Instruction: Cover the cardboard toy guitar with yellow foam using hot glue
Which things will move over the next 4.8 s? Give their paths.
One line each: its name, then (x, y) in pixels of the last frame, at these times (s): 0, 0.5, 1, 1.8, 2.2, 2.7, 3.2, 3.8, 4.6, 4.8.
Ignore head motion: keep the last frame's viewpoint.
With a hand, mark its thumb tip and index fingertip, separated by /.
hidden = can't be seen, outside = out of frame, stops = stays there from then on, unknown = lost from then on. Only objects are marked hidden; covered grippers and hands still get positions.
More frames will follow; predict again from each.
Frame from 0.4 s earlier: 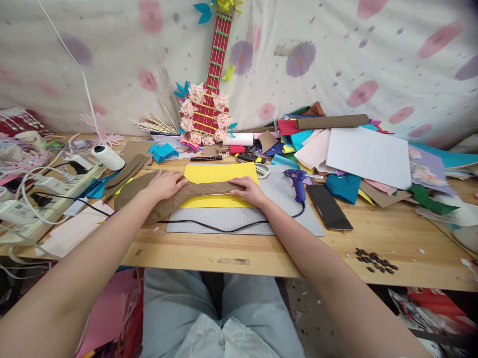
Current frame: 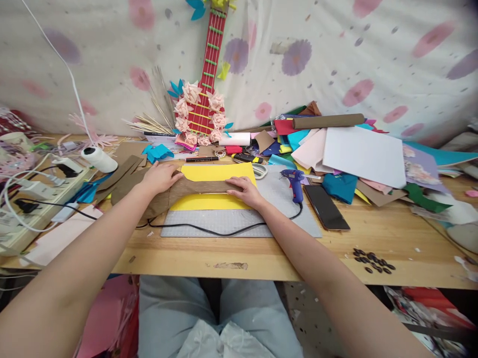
left hand: (183, 174)/(180, 170) (183, 175)/(179, 174) (183, 177)/(180, 176) (182, 179)/(179, 178) (181, 179)/(179, 179) (181, 177)/(179, 177) (181, 177)/(178, 177) (181, 178)/(178, 176) (208, 193)/(211, 192) (207, 192)/(210, 193)
right hand: (227, 191)/(224, 182) (226, 195)/(223, 186) (240, 180)/(232, 176) (239, 189)/(234, 187) (238, 190)/(234, 188) (238, 190)/(233, 188) (238, 189)/(234, 188) (236, 191)/(233, 190) (238, 186)/(237, 187) (256, 173)/(252, 169)

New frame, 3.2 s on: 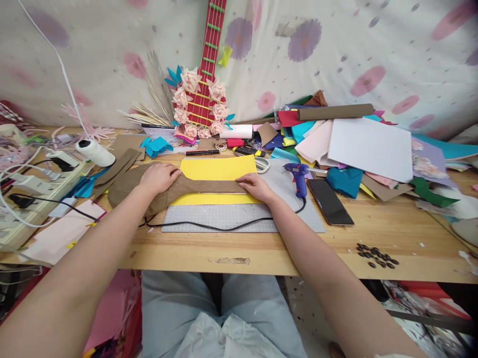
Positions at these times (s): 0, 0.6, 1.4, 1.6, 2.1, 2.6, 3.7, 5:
brown cardboard guitar: (166, 191) (167, 191) (165, 187) (164, 186) (162, 185) (160, 180) (166, 185) (166, 185)
black marker pen: (202, 153) (202, 153) (202, 153) (202, 153) (202, 153) (202, 153) (225, 174) (231, 164)
left hand: (180, 171)/(178, 171) (180, 172)/(177, 170) (208, 187)/(212, 187) (208, 186)/(211, 187) (208, 189)/(211, 189) (200, 190)/(211, 189) (199, 183)/(209, 187) (200, 158)/(201, 153)
right hand: (240, 183)/(235, 182) (237, 186)/(235, 184) (240, 180)/(238, 181) (258, 167)/(254, 163) (264, 157)/(259, 155) (216, 154)/(213, 151) (233, 155)/(235, 162) (238, 154)/(237, 161)

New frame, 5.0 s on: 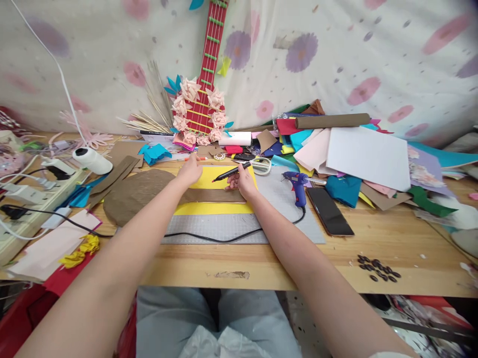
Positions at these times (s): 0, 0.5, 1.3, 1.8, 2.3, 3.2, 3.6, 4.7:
black marker pen: (230, 173) (230, 173) (223, 169) (189, 172) (189, 174) (197, 181) (197, 181) (219, 178)
left hand: (199, 166)/(201, 161) (180, 166)/(180, 156) (179, 183)/(169, 172) stops
right hand: (238, 162)/(237, 169) (235, 164)/(235, 170) (225, 163)/(226, 167) (188, 167)/(189, 173) (187, 171)/(191, 177) (192, 181)/(195, 182) (193, 183)/(195, 182) (221, 172)/(223, 180)

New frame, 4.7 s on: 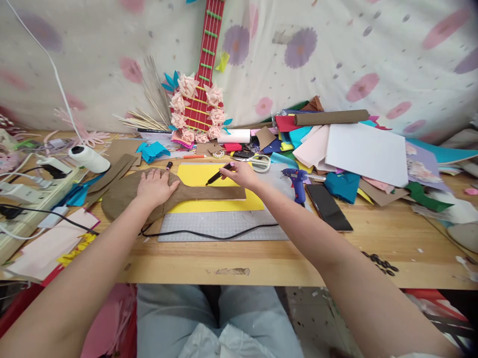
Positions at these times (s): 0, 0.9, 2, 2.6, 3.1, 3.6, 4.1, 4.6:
black marker pen: (218, 175) (249, 173) (230, 178) (188, 198) (185, 200) (189, 196) (195, 193) (201, 190)
right hand: (220, 170)/(222, 177) (251, 166)/(254, 175) (237, 168)/(237, 172) (190, 192)/(192, 195) (187, 193)/(189, 196) (194, 190)/(194, 194) (199, 186)/(199, 191) (204, 185)/(204, 189)

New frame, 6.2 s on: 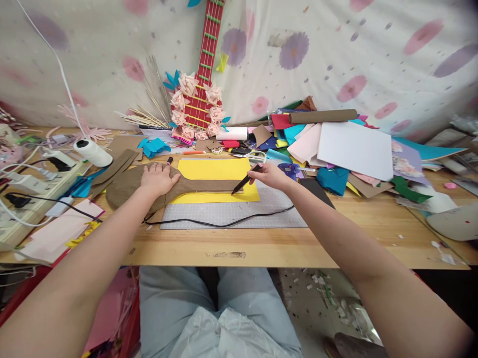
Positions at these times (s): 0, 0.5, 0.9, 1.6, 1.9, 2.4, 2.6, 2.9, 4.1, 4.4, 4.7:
black marker pen: (245, 180) (260, 180) (264, 178) (254, 170) (256, 170) (255, 171) (256, 171) (257, 173) (253, 170) (251, 173) (245, 170)
right hand: (247, 174)/(248, 179) (262, 172)/(265, 179) (264, 171)/(270, 178) (257, 166)/(257, 171) (258, 167)/(258, 171) (258, 167)/(258, 171) (258, 167)/(258, 171) (260, 167)/(260, 173) (252, 174)/(249, 167) (251, 180)/(246, 174) (250, 171)/(247, 166)

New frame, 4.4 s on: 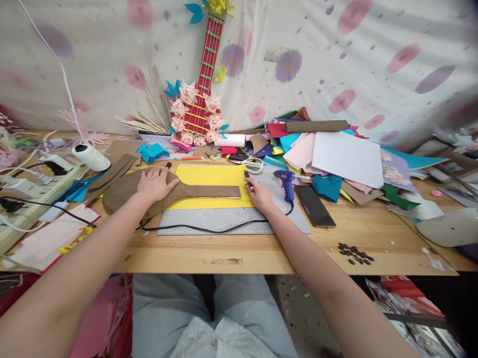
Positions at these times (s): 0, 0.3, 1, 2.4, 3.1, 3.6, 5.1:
black marker pen: (249, 179) (243, 176) (200, 187) (213, 190) (231, 190) (245, 190) (220, 171)
right hand: (248, 187)/(244, 180) (248, 177)/(245, 173) (202, 180)/(203, 184) (215, 182)/(216, 187) (232, 182)/(236, 189) (247, 181)/(249, 187) (225, 161)/(226, 169)

